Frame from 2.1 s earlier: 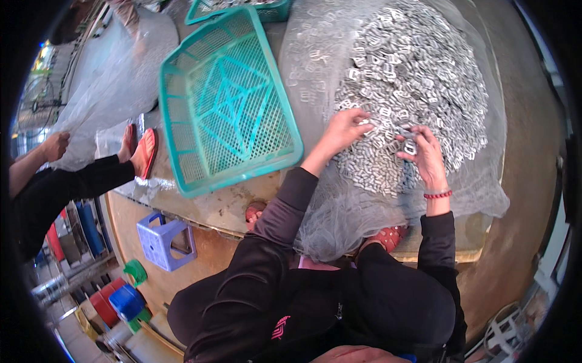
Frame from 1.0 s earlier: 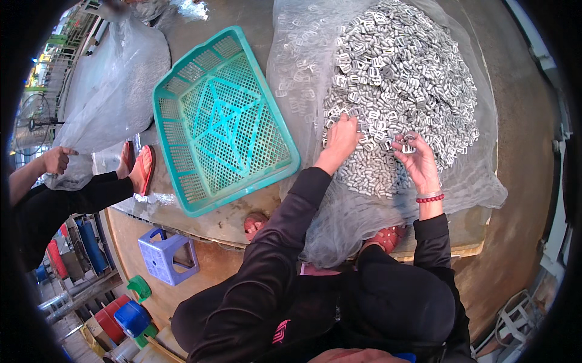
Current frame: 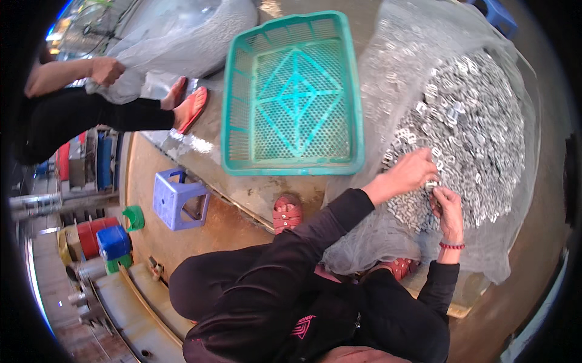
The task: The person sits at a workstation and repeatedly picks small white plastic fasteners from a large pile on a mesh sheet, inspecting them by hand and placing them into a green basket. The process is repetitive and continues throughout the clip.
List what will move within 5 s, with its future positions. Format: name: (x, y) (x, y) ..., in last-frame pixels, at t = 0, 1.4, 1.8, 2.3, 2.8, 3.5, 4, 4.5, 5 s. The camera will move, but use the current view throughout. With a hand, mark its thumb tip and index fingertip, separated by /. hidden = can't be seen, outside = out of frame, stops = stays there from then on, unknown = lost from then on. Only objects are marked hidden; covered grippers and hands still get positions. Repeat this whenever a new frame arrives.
bunch of white buckle fasteners: hidden (416, 148) hidden hidden hidden (399, 163) hidden hidden hidden
small bunch of white buckle fasteners: (436, 201) (447, 207) (465, 208) (448, 193) (457, 205) (437, 184) (449, 190) (461, 197) (474, 205)
left hand: (434, 178)/(433, 172) (426, 133)/(432, 143) (430, 172)/(434, 164) (431, 171)/(432, 173) (415, 145)/(413, 145) (415, 146)/(417, 156) (422, 178)/(419, 171) (441, 163)/(438, 160) (442, 158)/(439, 157)
right hand: (435, 186)/(432, 195) (449, 191)/(446, 197) (477, 198)/(468, 189) (440, 190)/(444, 184) (465, 196)/(461, 197) (429, 185)/(435, 176) (454, 193)/(461, 181) (448, 189)/(446, 188) (484, 202)/(477, 197)

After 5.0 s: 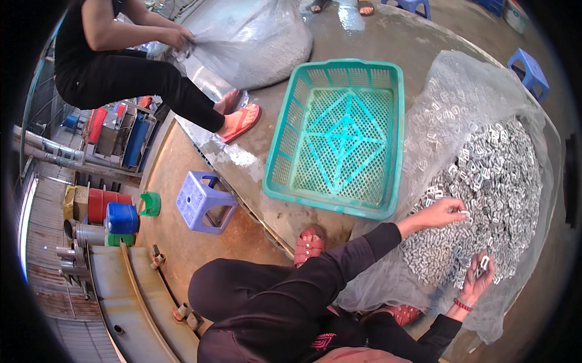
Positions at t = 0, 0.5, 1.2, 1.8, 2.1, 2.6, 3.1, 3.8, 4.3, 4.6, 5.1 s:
bunch of white buckle fasteners: hidden (426, 229) (352, 138) stops
left hand: (461, 218)/(459, 217) (430, 208)/(442, 210) (422, 223)/(442, 214) (433, 250)/(441, 244) (446, 239)/(454, 233) (439, 216)/(447, 198) (445, 223)/(448, 215) (452, 244)/(452, 235) (449, 236)/(449, 230) (450, 237)/(454, 229) (451, 230)/(451, 214)
right hand: (491, 262)/(486, 258) (455, 243)/(464, 228) (446, 238)/(450, 227) (452, 224)/(463, 210) (459, 250)/(464, 242) (460, 251)/(466, 236) (454, 237)/(453, 227) (459, 240)/(457, 233) (456, 238)/(454, 236) (456, 239)/(455, 233) (457, 235)/(456, 231)

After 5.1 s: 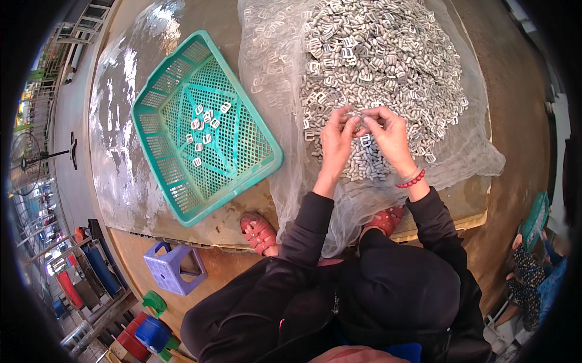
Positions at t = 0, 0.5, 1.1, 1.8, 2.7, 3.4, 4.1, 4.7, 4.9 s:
bunch of white buckle fasteners: hidden hidden hidden hidden hidden (353, 125) (366, 137) (328, 140) (313, 139)
small bunch of white buckle fasteners: (358, 118) (403, 122) (399, 123) (394, 125) (387, 111) (378, 133) (385, 144) (408, 138) (427, 131)
left hand: (357, 118)/(347, 105) (362, 141)/(363, 126) (344, 130)/(332, 123) (334, 152)/(322, 143) (350, 119)/(348, 113) (359, 131)/(355, 119) (363, 141)/(364, 135) (323, 128)/(324, 124) (299, 125)/(311, 116)
right hand: (368, 119)/(364, 116) (396, 125)/(399, 119) (377, 133)/(386, 132) (381, 123)/(384, 123) (378, 118)/(382, 109) (372, 123)/(365, 118) (372, 137)/(369, 131) (404, 131)/(401, 123) (431, 115)/(426, 113)

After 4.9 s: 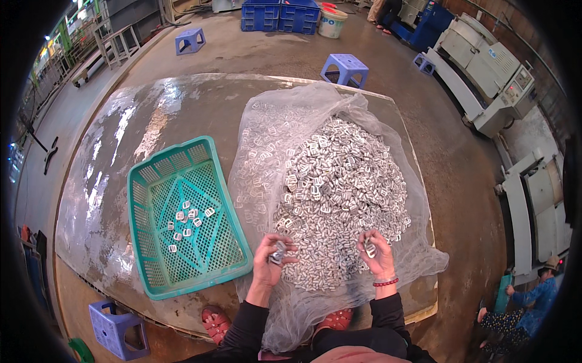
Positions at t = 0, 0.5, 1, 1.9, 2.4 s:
bunch of white buckle fasteners: (277, 254) (257, 242) (189, 223) stops
left hand: (273, 241)/(283, 236) (245, 229)/(256, 227) (296, 226)/(294, 224) (309, 246)/(298, 236) (311, 234)/(310, 222)
right hand: (372, 236)/(368, 235) (338, 236)/(337, 222) (314, 231)/(312, 211) (323, 251)/(320, 240) (344, 237)/(340, 237)

